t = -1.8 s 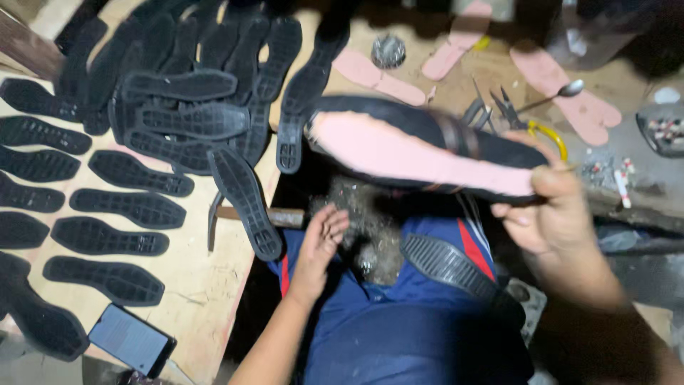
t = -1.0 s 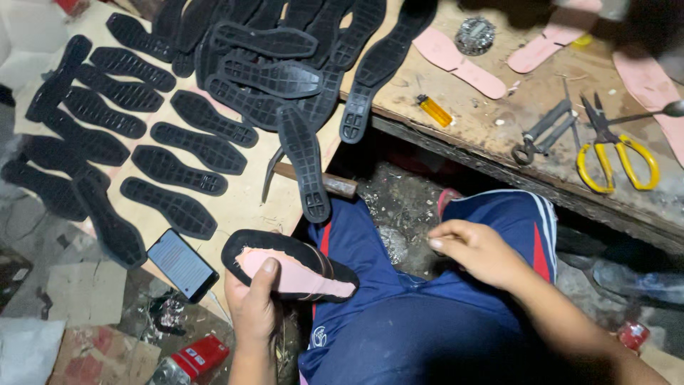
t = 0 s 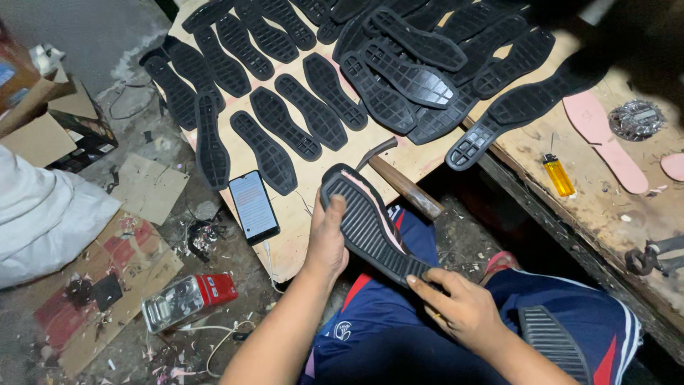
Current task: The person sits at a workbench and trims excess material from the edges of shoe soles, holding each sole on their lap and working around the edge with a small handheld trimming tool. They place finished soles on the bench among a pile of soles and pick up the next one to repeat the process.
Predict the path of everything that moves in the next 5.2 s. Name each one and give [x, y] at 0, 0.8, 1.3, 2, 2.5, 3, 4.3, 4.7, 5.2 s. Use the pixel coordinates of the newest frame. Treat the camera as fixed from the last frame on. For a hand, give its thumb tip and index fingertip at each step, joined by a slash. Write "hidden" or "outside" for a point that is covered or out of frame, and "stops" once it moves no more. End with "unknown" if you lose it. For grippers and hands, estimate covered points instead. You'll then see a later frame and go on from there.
black shoe with brown strap and pink underside: [372, 222] [383, 236] [381, 241] [363, 243] [368, 225] [389, 218] [414, 206] [404, 206] [407, 206]
black ribbed rubber sole: [374, 233] [405, 255] [399, 256] [373, 237] [373, 213] [395, 209] [400, 209] [409, 201] [412, 201]
left hand: [340, 196]/[344, 178] [409, 256]/[387, 203] [405, 255]/[390, 208] [344, 197]/[345, 187] [379, 212]/[364, 196] [388, 197]/[383, 186] [422, 238]/[425, 208] [435, 221]/[415, 197] [439, 223]/[416, 197]
right hand: [422, 297]/[412, 274] [399, 300]/[432, 230] [394, 302]/[425, 228] [402, 304]/[417, 250] [411, 290]/[427, 243] [440, 285]/[458, 236] [418, 323]/[455, 254] [433, 297]/[465, 245] [439, 296]/[462, 252]

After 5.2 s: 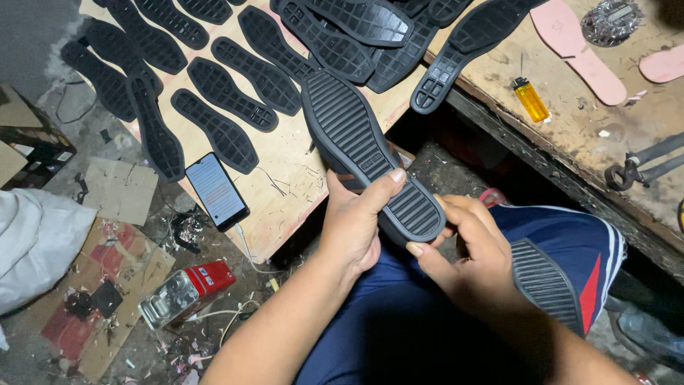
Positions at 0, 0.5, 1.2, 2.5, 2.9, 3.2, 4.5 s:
black shoe with brown strap and pink underside: [366, 163] [387, 166] [400, 161] [371, 160] [365, 166] [370, 165] [398, 185]
black ribbed rubber sole: [369, 156] [396, 164] [409, 161] [360, 163] [369, 159] [374, 158] [387, 186]
thin yellow trimming tool: hidden hidden hidden hidden [453, 222] [458, 231] [453, 257]
left hand: [399, 176]/[375, 151] [416, 200]/[384, 144] [384, 181]/[381, 140] [383, 182]/[380, 153] [396, 168]/[381, 151] [403, 169]/[385, 152] [423, 235]/[404, 168]
right hand: [413, 251]/[430, 202] [429, 244]/[425, 189] [435, 244]/[441, 185] [453, 249]/[444, 212] [409, 253]/[435, 194] [414, 247]/[435, 202] [443, 270]/[445, 247]

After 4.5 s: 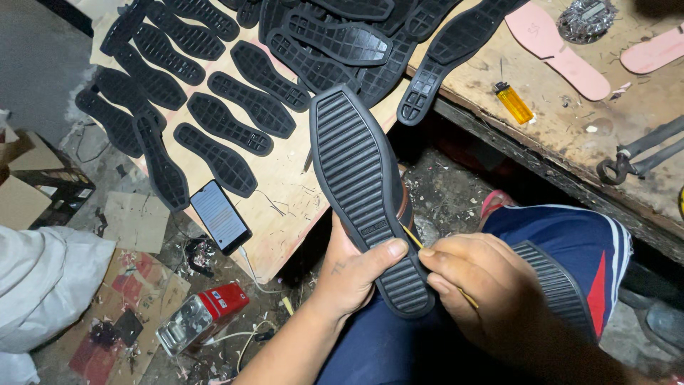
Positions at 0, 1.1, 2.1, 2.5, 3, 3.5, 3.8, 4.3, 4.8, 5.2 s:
black shoe with brown strap and pink underside: [378, 199] [370, 193] [332, 182] [340, 182] [369, 184] [369, 191] [367, 190] [367, 190] [359, 186] [354, 185]
black ribbed rubber sole: [368, 201] [356, 195] [308, 188] [320, 186] [352, 187] [356, 189] [356, 187] [354, 187] [353, 181] [351, 179]
thin yellow trimming tool: [438, 265] [418, 260] [408, 273] [410, 273] [434, 245] [442, 236] [440, 244] [447, 237] [437, 247] [435, 251]
left hand: [404, 246]/[385, 181] [392, 248]/[384, 190] [356, 232]/[348, 176] [364, 236]/[355, 185] [377, 209]/[375, 179] [374, 197]/[378, 182] [374, 192]/[376, 180] [372, 192]/[373, 180] [372, 186]/[372, 175] [370, 186]/[365, 174]
right hand: [430, 279]/[429, 256] [438, 304]/[427, 281] [435, 327]/[422, 303] [429, 315]/[419, 299] [419, 259]/[422, 248] [431, 251]/[427, 246] [429, 260]/[428, 254] [439, 244]/[438, 240] [430, 255]/[427, 250] [431, 257]/[426, 249]

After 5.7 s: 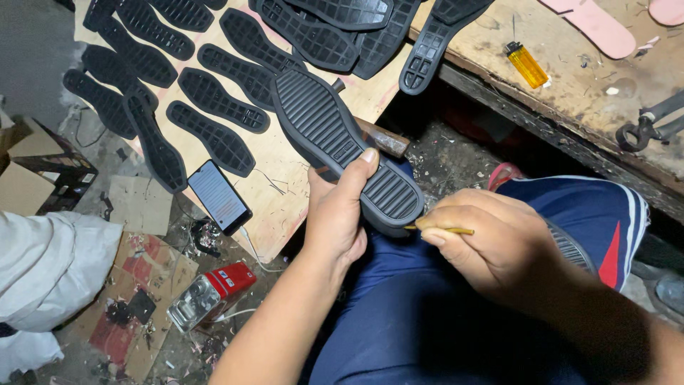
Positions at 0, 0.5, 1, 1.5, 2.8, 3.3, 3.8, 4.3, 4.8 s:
black shoe with brown strap and pink underside: [344, 156] [336, 153] [328, 154] [331, 154] [344, 165] [361, 172] [370, 171] [369, 170] [359, 157]
black ribbed rubber sole: [345, 148] [341, 143] [332, 143] [335, 144] [348, 154] [367, 159] [376, 158] [374, 158] [365, 150]
thin yellow trimming tool: [440, 229] [413, 237] [420, 242] [398, 224] [459, 195] [491, 243] [471, 242] [418, 245] [420, 223]
left hand: [372, 155]/[359, 144] [369, 152]/[332, 140] [363, 153]/[323, 144] [366, 155]/[324, 145] [376, 159]/[355, 145] [383, 160]/[387, 163] [392, 163]/[374, 158] [394, 166]/[376, 158] [391, 172]/[348, 150]
right hand: [433, 238]/[431, 226] [412, 255]/[402, 233] [412, 257]/[404, 234] [411, 257]/[400, 236] [440, 203]/[427, 182] [484, 243]/[474, 237] [454, 252]/[452, 239] [432, 265]/[431, 248] [461, 213]/[454, 205]

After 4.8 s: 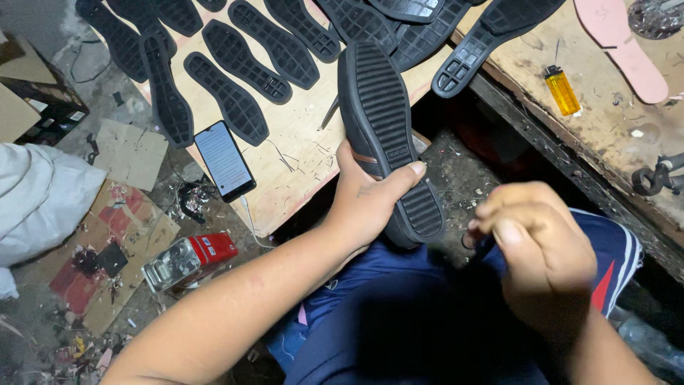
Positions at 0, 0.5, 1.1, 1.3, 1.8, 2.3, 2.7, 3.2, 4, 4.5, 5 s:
black shoe with brown strap and pink underside: [385, 148] [372, 158] [364, 154] [360, 153] [359, 150] [358, 150] [367, 158] [354, 168] [341, 174] [352, 169] [354, 166]
black ribbed rubber sole: [393, 141] [366, 157] [371, 146] [367, 143] [366, 141] [366, 141] [358, 158] [344, 170] [345, 162] [358, 157] [360, 156]
thin yellow trimming tool: [434, 225] [432, 212] [436, 195] [408, 196] [390, 197] [394, 201] [408, 205] [402, 212] [467, 219] [411, 214] [424, 225]
left hand: [417, 168]/[373, 138] [390, 178]/[368, 145] [384, 147]/[364, 117] [385, 146]/[363, 117] [383, 149]/[357, 118] [383, 149]/[356, 117] [370, 163]/[363, 135] [357, 180]/[356, 156] [350, 160]/[334, 148] [365, 153]/[343, 143] [367, 155]/[352, 142]
right hand: [483, 222]/[477, 212] [407, 224]/[409, 184] [435, 195]/[425, 183] [408, 208]/[401, 192] [399, 215]/[395, 202] [402, 218]/[398, 207] [422, 224]/[416, 212] [400, 225]/[394, 208] [450, 219]/[444, 215] [409, 223]/[407, 210] [428, 227]/[426, 223]

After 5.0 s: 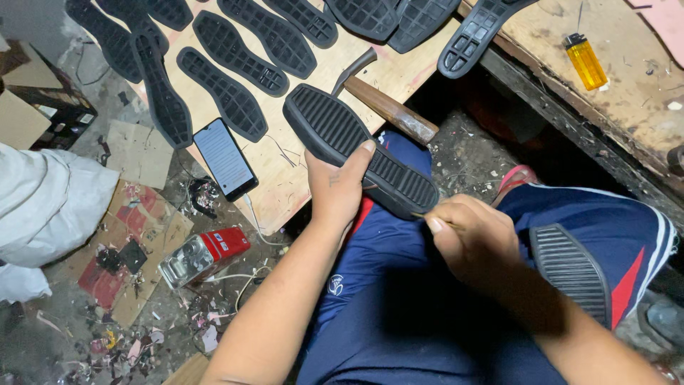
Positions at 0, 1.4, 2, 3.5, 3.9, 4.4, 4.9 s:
black shoe with brown strap and pink underside: [356, 160] [380, 180] [374, 183] [359, 174] [362, 179] [411, 186] [427, 187]
black ribbed rubber sole: [361, 149] [386, 197] [379, 200] [362, 188] [366, 191] [410, 208] [431, 204]
thin yellow trimming tool: [433, 219] [427, 216] [415, 217] [396, 199] [401, 205] [434, 212] [488, 225]
left hand: [369, 147]/[352, 135] [395, 185]/[376, 144] [379, 184]/[369, 145] [359, 148]/[362, 122] [361, 160]/[363, 134] [429, 193]/[423, 158] [444, 207]/[440, 167]
right hand: [437, 221]/[434, 218] [400, 232]/[424, 176] [397, 236]/[413, 185] [380, 224]/[395, 155] [384, 228]/[398, 168] [524, 221]/[516, 187] [482, 233]/[484, 218]

